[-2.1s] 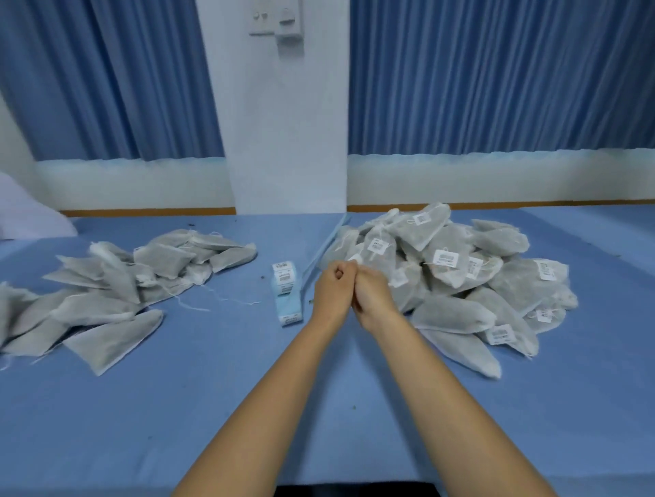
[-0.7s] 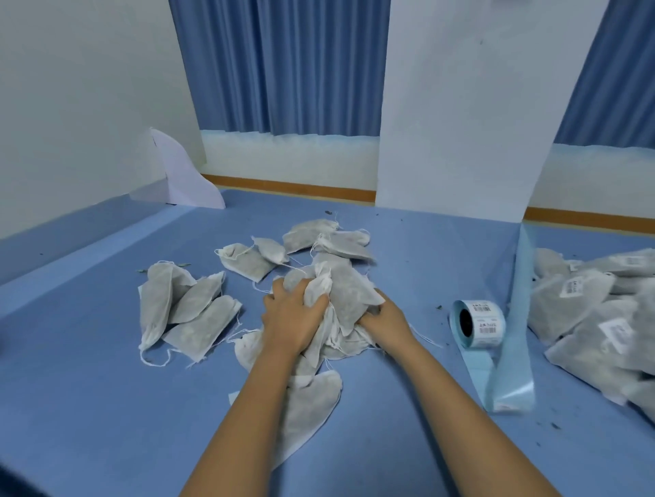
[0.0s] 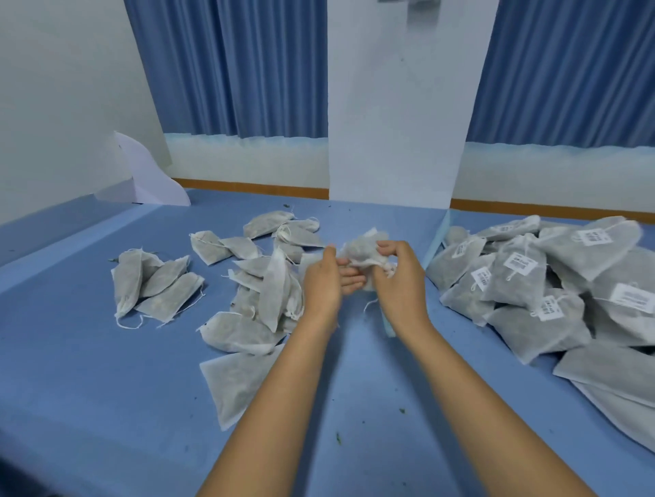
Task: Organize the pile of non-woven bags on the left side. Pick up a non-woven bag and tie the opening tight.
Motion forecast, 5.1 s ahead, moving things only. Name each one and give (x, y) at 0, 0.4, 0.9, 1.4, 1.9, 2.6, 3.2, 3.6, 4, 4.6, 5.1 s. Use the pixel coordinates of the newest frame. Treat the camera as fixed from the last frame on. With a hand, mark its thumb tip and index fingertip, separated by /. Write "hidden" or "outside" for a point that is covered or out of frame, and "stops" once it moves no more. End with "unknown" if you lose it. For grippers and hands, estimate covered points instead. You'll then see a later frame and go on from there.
white non-woven drawstring bag: (363, 254) (387, 287) (348, 274) (401, 285) (418, 310) (384, 346) (407, 320) (399, 309) (402, 340) (402, 320) (405, 337)
white non-woven drawstring bag: hidden hidden (347, 330) (372, 311) stops
left hand: (332, 248)/(352, 264) (386, 266)/(390, 281) (337, 266)/(340, 253) (381, 290)/(390, 275) (445, 314)/(445, 303) (431, 313)/(434, 316) (440, 325)/(443, 325) (422, 299)/(430, 301) (428, 305)/(435, 305) (424, 305)/(427, 311) (422, 303)/(428, 310)
right hand: (382, 267)/(379, 253) (385, 320)/(386, 322) (373, 294)/(376, 270) (428, 306)/(426, 317) (441, 296)/(432, 315) (450, 292)/(450, 291) (442, 304)/(442, 307) (422, 307)/(420, 313) (428, 307)/(425, 311) stops

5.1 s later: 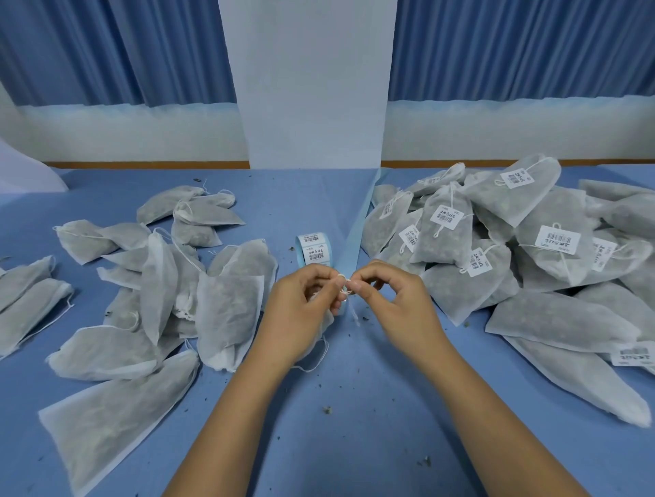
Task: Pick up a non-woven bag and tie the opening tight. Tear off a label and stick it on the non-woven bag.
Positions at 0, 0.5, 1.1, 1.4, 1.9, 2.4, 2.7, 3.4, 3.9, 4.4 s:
white non-woven drawstring bag: (321, 323) (318, 339) (293, 352) (318, 368) (309, 311) (275, 261) (286, 256) (321, 275) (324, 282) (312, 271)
white barcode label: (329, 311) (329, 311) (329, 311) (329, 311) (329, 311) (329, 311) (329, 299) (334, 295) (335, 299) (330, 296)
left hand: (340, 278)/(347, 285) (346, 277)/(356, 292) (343, 299)/(353, 307) (346, 312)/(345, 303) (282, 249)/(284, 244) (264, 257)/(261, 244) (277, 272)/(298, 262) (333, 299)/(330, 293) (335, 301)/(338, 299) (322, 286)/(329, 289)
right hand: (349, 281)/(346, 291) (340, 284)/(350, 283) (391, 262)/(385, 268) (401, 253)/(394, 256) (322, 303)/(319, 309) (333, 317)/(349, 304) (337, 301)/(338, 302) (340, 301)/(346, 290) (337, 300)/(352, 291) (329, 294)/(342, 287)

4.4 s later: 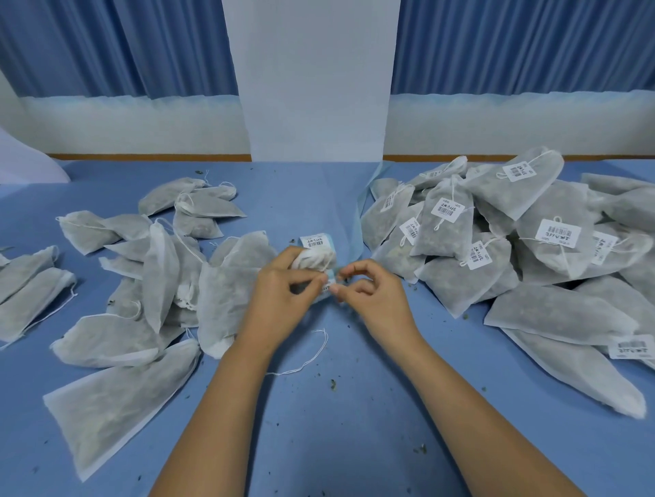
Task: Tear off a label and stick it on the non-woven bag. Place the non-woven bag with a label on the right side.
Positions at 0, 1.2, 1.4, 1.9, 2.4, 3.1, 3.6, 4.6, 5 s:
white non-woven drawstring bag: (312, 262) (338, 295) (339, 295) (340, 306) (332, 303) (331, 306) (337, 305) (511, 230) (597, 178)
white barcode label: (330, 286) (372, 272) (390, 258) (336, 278) (338, 278) (337, 281) (340, 287) (562, 218) hidden
left hand: (322, 277)/(329, 280) (332, 265)/(348, 258) (325, 273)/(344, 253) (350, 290)/(347, 245) (309, 266)/(330, 242) (324, 271)/(330, 246) (341, 284)/(339, 246) (551, 233)/(528, 238) (518, 246)/(526, 246)
right hand: (329, 286)/(341, 278) (379, 262)/(385, 263) (391, 250)/(397, 247) (353, 281)/(345, 277) (348, 276)/(352, 272) (345, 278)/(348, 274) (336, 282)/(360, 268) (558, 239)/(535, 238) (509, 259)/(497, 247)

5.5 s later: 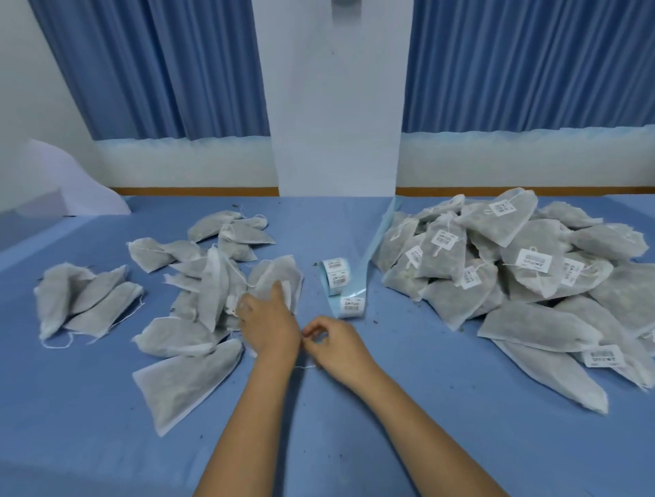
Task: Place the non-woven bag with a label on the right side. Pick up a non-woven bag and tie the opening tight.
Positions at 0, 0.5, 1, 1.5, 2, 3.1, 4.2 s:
white non-woven drawstring bag: (264, 313) (300, 314) (314, 310) (319, 325) (323, 328) (328, 336) (305, 320)
left hand: (280, 313)/(271, 284) (282, 275)/(265, 268) (338, 301)/(337, 309) (329, 302)/(336, 290) (331, 293)/(335, 291) (333, 293)/(341, 299) (290, 280)/(300, 285)
right hand: (305, 343)/(302, 338) (329, 309)/(321, 323) (365, 280)/(361, 282) (338, 302)/(335, 308) (340, 293)/(340, 299) (341, 293)/(341, 293) (309, 312)/(307, 316)

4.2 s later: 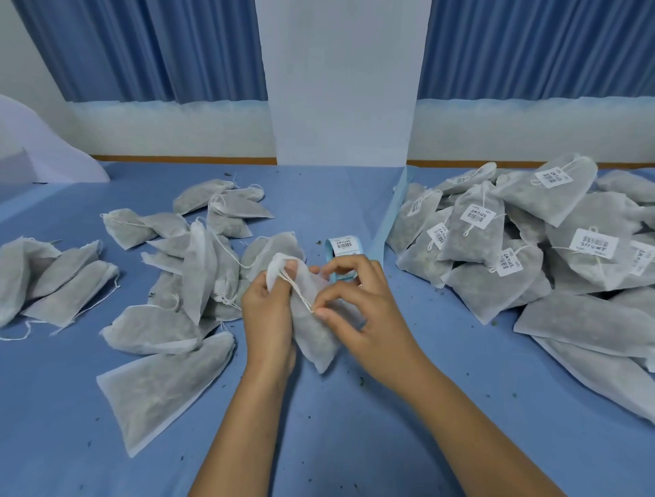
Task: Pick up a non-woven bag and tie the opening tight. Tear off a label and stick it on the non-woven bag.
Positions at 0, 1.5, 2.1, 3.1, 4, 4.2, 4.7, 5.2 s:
white non-woven drawstring bag: (310, 313) (349, 272) (301, 285) (354, 316) (376, 309) (405, 298) (473, 198) (450, 179)
white non-woven drawstring bag: (276, 254) (276, 254) (276, 254) (276, 254) (276, 254) (276, 254) (276, 254) (293, 260)
white barcode label: hidden (362, 287) (315, 259) (362, 275) (379, 299) (418, 281) (500, 173) hidden
left hand: (292, 264)/(304, 270) (358, 295)/(359, 287) (297, 257)/(306, 255) (362, 301)/(363, 271) (377, 281)/(350, 249) (409, 263)/(392, 247) (449, 212)/(433, 212) (303, 286)/(281, 269)
right hand: (317, 305)/(314, 310) (364, 299)/(362, 286) (371, 299)/(380, 292) (380, 270)/(380, 269) (380, 291)/(386, 293) (414, 290)/(412, 288) (484, 226)/(478, 220) (396, 261)/(390, 253)

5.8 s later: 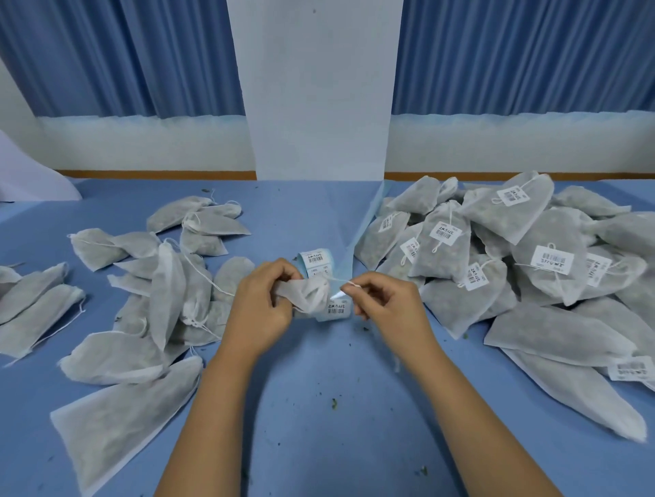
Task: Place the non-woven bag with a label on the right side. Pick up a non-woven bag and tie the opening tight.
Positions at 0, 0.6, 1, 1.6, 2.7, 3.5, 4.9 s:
white non-woven drawstring bag: (304, 294) (304, 330) (305, 334) (311, 332) (315, 342) (306, 350) (327, 300)
left hand: (282, 302)/(300, 286) (336, 290)/(341, 300) (326, 293)/(336, 282) (332, 284)/(336, 288) (338, 291)/(333, 309) (343, 312)/(347, 300) (326, 278)/(322, 272)
right hand: (346, 287)/(344, 295) (371, 273)/(360, 284) (340, 296)/(331, 310) (354, 289)/(352, 292) (342, 290)/(352, 293) (393, 266)/(389, 273) (336, 302)/(333, 305)

